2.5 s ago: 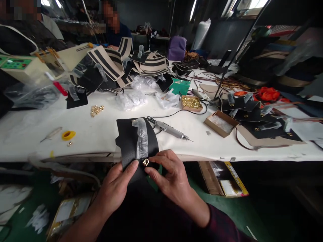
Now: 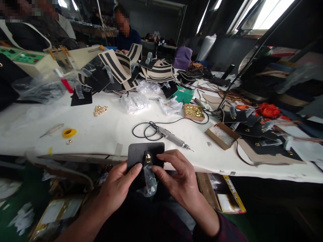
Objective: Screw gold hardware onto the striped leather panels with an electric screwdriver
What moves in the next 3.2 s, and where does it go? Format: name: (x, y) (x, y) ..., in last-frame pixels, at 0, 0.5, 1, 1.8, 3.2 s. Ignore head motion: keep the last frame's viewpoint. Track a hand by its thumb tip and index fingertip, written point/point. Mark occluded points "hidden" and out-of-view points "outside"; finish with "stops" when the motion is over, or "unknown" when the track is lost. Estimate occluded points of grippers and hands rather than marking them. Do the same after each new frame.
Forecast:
left hand: (142, 165)/(145, 160) (142, 168)/(145, 168) (144, 170)/(147, 169) (146, 171)/(149, 165) (144, 171)/(147, 169)
right hand: (156, 167)/(157, 159) (151, 164)/(150, 160) (152, 167)/(148, 165) (153, 162)/(154, 163) (150, 162)/(153, 164)

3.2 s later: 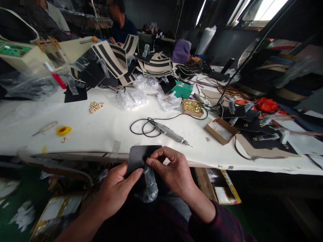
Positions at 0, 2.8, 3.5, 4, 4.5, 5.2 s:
grey corded electric screwdriver: (171, 133) (179, 132) (174, 130) stops
small pile of gold hardware pieces: (95, 107) (95, 107) (95, 107) (95, 105) (100, 118) (105, 121)
right hand: (148, 159)/(151, 161) (182, 137)/(183, 131) (109, 124)/(107, 124) (86, 109)/(95, 99) (93, 116)/(93, 118) (65, 117)/(60, 115)

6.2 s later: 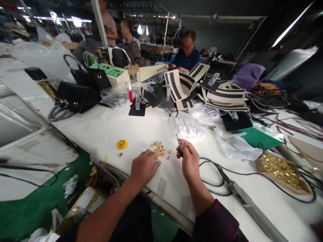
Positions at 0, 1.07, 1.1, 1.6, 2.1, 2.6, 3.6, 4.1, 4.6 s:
white-handled awl: (180, 143) (153, 163) (153, 163) (143, 163) (130, 165) (126, 141) (126, 142) (127, 140) (123, 156)
single gold hardware piece: hidden (147, 169) (146, 169) (135, 171) (123, 170) (114, 170) (115, 167) stops
left hand: (158, 161)/(158, 156) (147, 172)/(146, 164) (147, 172)/(145, 164) (134, 173)/(136, 166) (123, 173)/(126, 168) (113, 170)/(118, 168) (113, 166)/(118, 169) (112, 164)/(115, 166) (112, 168)/(114, 168)
right hand: (181, 143)/(178, 141) (149, 170)/(149, 160) (149, 170)/(149, 160) (136, 171)/(139, 161) (121, 172)/(125, 162) (122, 142)/(125, 139) (122, 142)/(124, 142) (124, 140)/(126, 139) (122, 152)/(123, 154)

